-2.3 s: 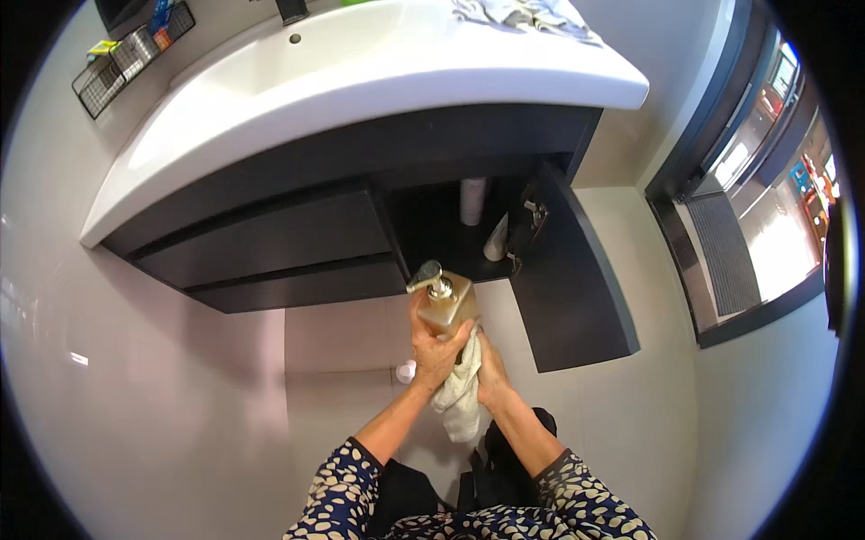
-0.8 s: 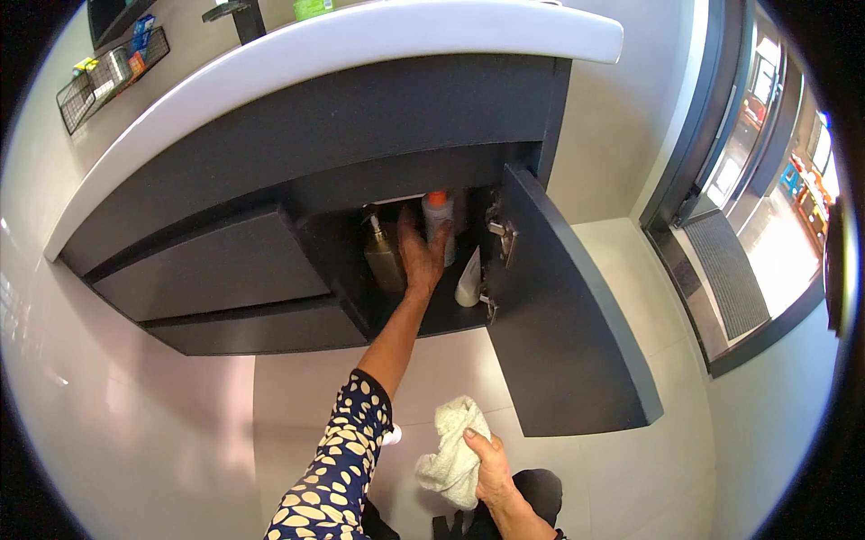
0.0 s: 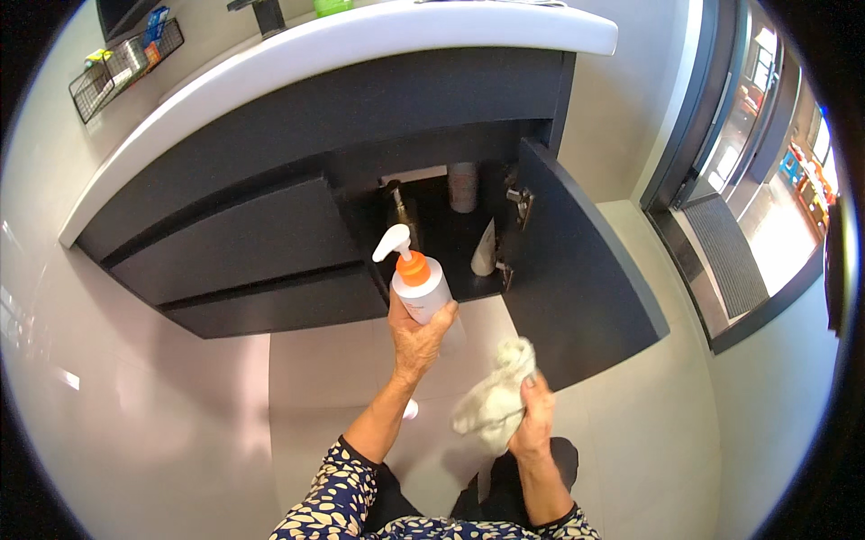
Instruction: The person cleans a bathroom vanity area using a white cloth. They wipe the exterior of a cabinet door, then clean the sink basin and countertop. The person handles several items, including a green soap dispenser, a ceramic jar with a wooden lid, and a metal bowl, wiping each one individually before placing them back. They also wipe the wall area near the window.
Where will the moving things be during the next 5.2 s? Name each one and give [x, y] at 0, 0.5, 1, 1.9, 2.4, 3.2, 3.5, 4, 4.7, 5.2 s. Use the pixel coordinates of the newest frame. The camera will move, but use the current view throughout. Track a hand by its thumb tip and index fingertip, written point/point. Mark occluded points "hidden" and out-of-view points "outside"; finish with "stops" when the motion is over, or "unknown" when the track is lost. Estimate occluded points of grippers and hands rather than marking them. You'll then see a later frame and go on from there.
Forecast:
white cleaning cloth: [496, 397] [483, 411] [413, 361] [437, 375] [476, 378] [474, 429] [461, 362] [391, 402] [421, 420] [405, 389]
white pump bottle with orange collar: [424, 293] [453, 385] [418, 340] [439, 355] [436, 413] [446, 420] [432, 393] [371, 346] [379, 369] [368, 360]
left hand: [452, 303]/[424, 275] [436, 389]/[446, 347] [426, 379]/[422, 340] [426, 380]/[435, 348] [410, 382]/[448, 381] [424, 409]/[459, 387] [408, 382]/[428, 345] [329, 360]/[398, 346] [337, 384]/[354, 333] [350, 385]/[371, 351]
right hand: [529, 379]/[510, 360] [474, 323]/[459, 325] [423, 386]/[423, 355] [441, 395]/[440, 367] [449, 385]/[442, 352] [454, 343]/[428, 358] [472, 346]/[444, 322] [403, 413]/[393, 389] [437, 375]/[434, 354] [400, 408]/[406, 374]

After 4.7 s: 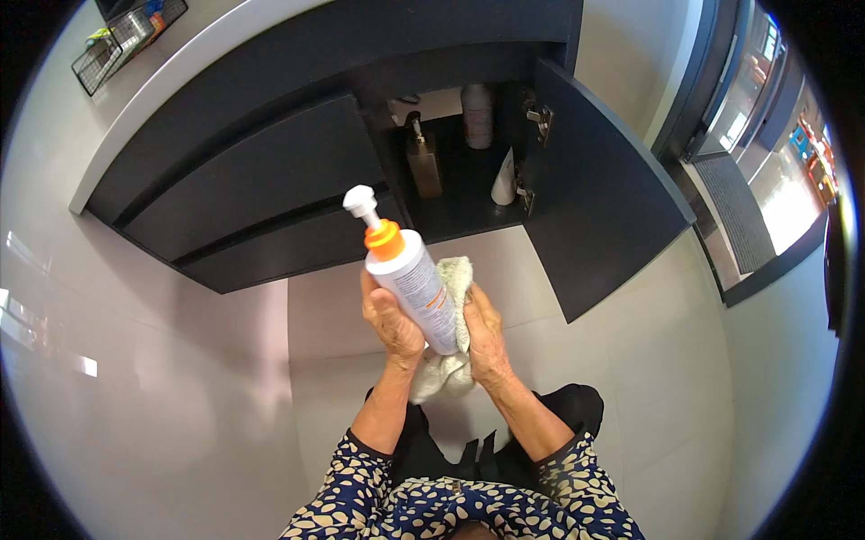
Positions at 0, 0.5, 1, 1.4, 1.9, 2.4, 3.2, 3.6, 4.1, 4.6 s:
white cleaning cloth: [451, 344] [438, 304] [465, 325] [394, 306] [437, 323] [431, 353] [420, 295] [433, 311] [439, 314] [472, 353]
white pump bottle with orange collar: [412, 283] [398, 280] [439, 330] [404, 276] [404, 308] [371, 301] [391, 301] [400, 303] [387, 315] [443, 353]
left hand: [370, 299]/[384, 252] [380, 306]/[399, 275] [422, 333]/[431, 296] [417, 312]/[413, 288] [421, 327]/[402, 288] [355, 321]/[363, 274] [380, 327]/[403, 295] [381, 325]/[395, 289] [367, 323]/[369, 286] [427, 355]/[433, 306]
right hand: [468, 294]/[462, 278] [433, 326]/[439, 287] [457, 281]/[428, 277] [395, 335]/[383, 300] [443, 285]/[424, 278] [447, 295]/[419, 301] [417, 315]/[431, 267] [437, 306]/[437, 284] [442, 314]/[445, 300] [444, 301]/[428, 296]

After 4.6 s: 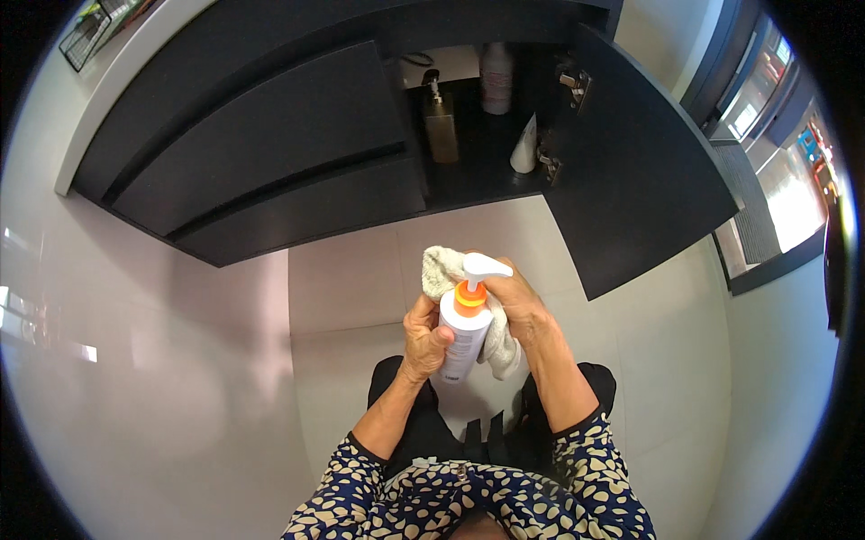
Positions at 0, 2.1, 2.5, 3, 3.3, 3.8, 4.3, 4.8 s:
white cleaning cloth: [495, 331] [494, 337] [451, 291] [452, 353] [492, 322] [508, 304] stops
white pump bottle with orange collar: [464, 331] [458, 321] [412, 270] [409, 278] [436, 217] [452, 141] [443, 139] [482, 120]
left hand: [448, 333]/[450, 278] [423, 319]/[443, 279] [372, 293]/[400, 250] [410, 291]/[384, 253] [454, 231]/[412, 203] [470, 150]/[429, 133] [460, 156]/[422, 138] [494, 146]/[465, 118]
right hand: [466, 274]/[446, 268] [464, 266]/[434, 266] [455, 280]/[459, 257] [462, 289]/[438, 300] [497, 294]/[481, 287] [520, 282]/[501, 270] stops

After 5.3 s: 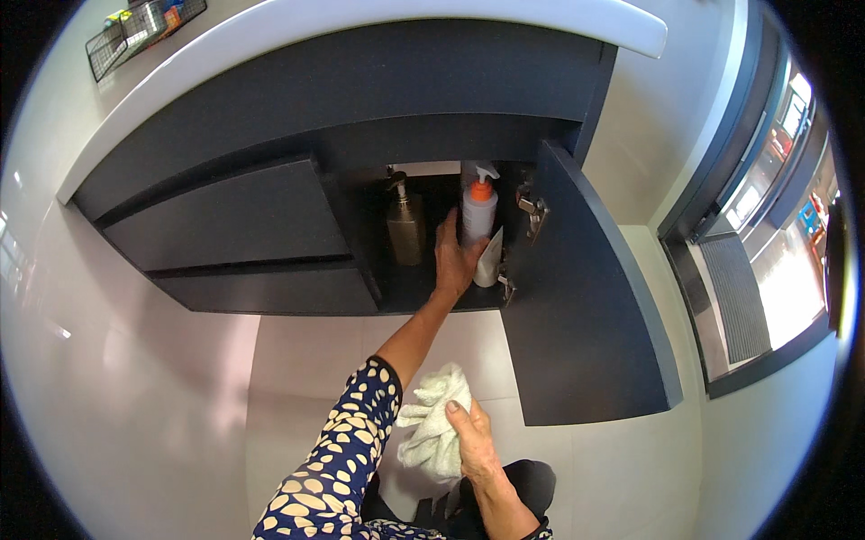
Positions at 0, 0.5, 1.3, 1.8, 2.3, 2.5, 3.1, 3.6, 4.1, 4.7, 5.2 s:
white cleaning cloth: [435, 424] [432, 422] [476, 404] [469, 413] [468, 411] [459, 414] [476, 449] [474, 454] [419, 396] [426, 425] [429, 441]
amber square pump bottle: [406, 228] [410, 219] [447, 223] stops
white bottle with red label: [383, 411] [383, 411] [383, 411] [385, 410] [393, 411] [404, 421] [411, 448] [420, 431] [387, 432] [366, 424] [414, 296]
left hand: [480, 244]/[450, 213] [427, 230]/[397, 217] [410, 309]/[407, 293] [396, 423]/[368, 395] [389, 408]/[378, 392] [404, 413]/[399, 397] [410, 444]/[421, 429] [416, 449]/[411, 425] [410, 443]/[405, 409] [388, 430]/[386, 391] [452, 301]/[407, 266]
right hand: [449, 403]/[439, 389] [447, 404]/[438, 393] [497, 385]/[491, 365] [499, 385]/[492, 369] [483, 383]/[486, 370] [473, 386]/[476, 376] [508, 427]/[507, 405] [501, 436]/[505, 413] [419, 412]/[433, 384] [434, 408]/[416, 403] [457, 415]/[431, 406]

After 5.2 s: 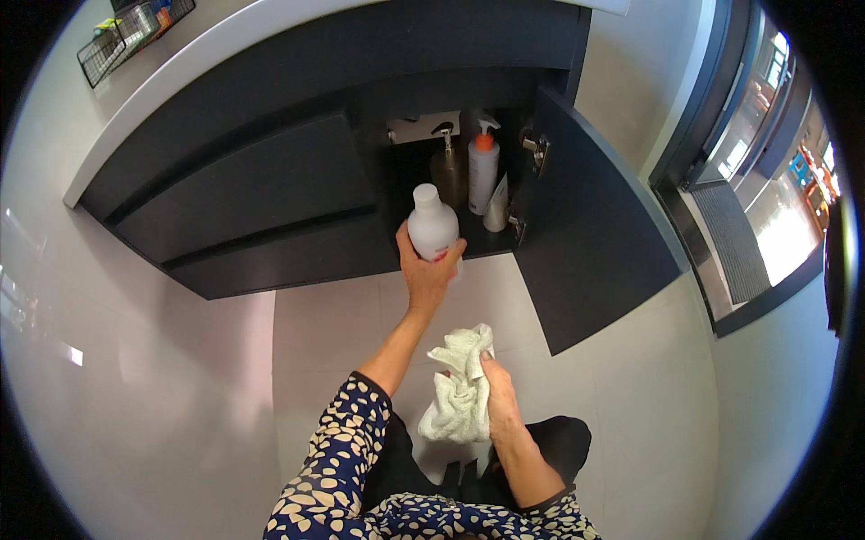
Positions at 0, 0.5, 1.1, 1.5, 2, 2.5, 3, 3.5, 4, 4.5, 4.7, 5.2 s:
white cleaning cloth: [458, 385] [465, 378] [459, 401] [676, 408] [580, 189] [536, 176] [457, 198] [467, 307] [443, 310] [415, 271] [425, 299] [383, 164]
white bottle with red label: [434, 232] [426, 182] [419, 174] [419, 174] [419, 174] [419, 174] [419, 174] [419, 174] [419, 174] hidden hidden hidden
dark gray cabinet door: [595, 227] [595, 227] [595, 227] [586, 227] [539, 224] [508, 229] [486, 198] [477, 200] [479, 187] [475, 196] [473, 199] [498, 185]
left hand: [465, 245]/[418, 218] [453, 191]/[405, 178] [505, 266]/[451, 221] [609, 312]/[592, 238] [528, 328]/[520, 248] [495, 323]/[495, 253] [438, 283]/[442, 247] [427, 274]/[436, 246] [412, 264]/[435, 235] [343, 237]/[418, 224] [418, 253]/[419, 219] [403, 221]/[348, 182]
right hand: [482, 354]/[456, 350] [490, 351]/[467, 342] [460, 413]/[474, 398] [689, 418]/[704, 374] [573, 151]/[555, 118] [542, 188]/[529, 140] [454, 221]/[476, 180] [503, 263]/[495, 261] [442, 302]/[452, 275] [406, 288]/[396, 278] [422, 319]/[414, 309] [414, 200]/[392, 167]

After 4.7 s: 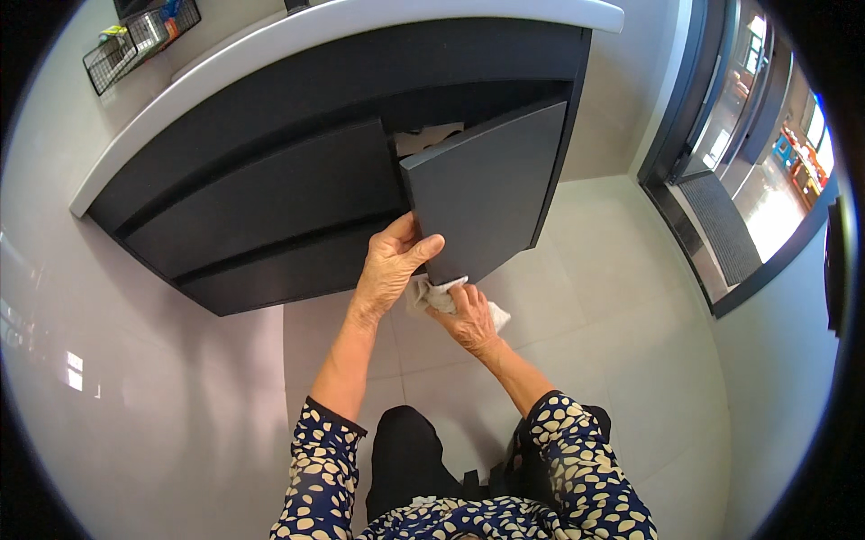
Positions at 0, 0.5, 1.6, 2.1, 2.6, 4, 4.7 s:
white cleaning cloth: [439, 296] [408, 156] [561, 132] [359, 93] [200, 174] [453, 21] [376, 35]
dark gray cabinet door: [484, 192] [508, 175] [489, 157] [489, 157] [489, 157] [489, 157] hidden
left hand: [441, 240]/[437, 211] [422, 214]/[373, 175] [407, 195]/[386, 157] [412, 341]/[389, 318] [416, 424]/[403, 414] [518, 404]/[494, 395] [498, 334]/[466, 326]
right hand: [437, 316]/[429, 306] [436, 190]/[420, 156] [567, 124]/[592, 100] [350, 105]/[341, 62] [173, 203]/[172, 198] [448, 20]/outside [389, 51]/[376, 27]

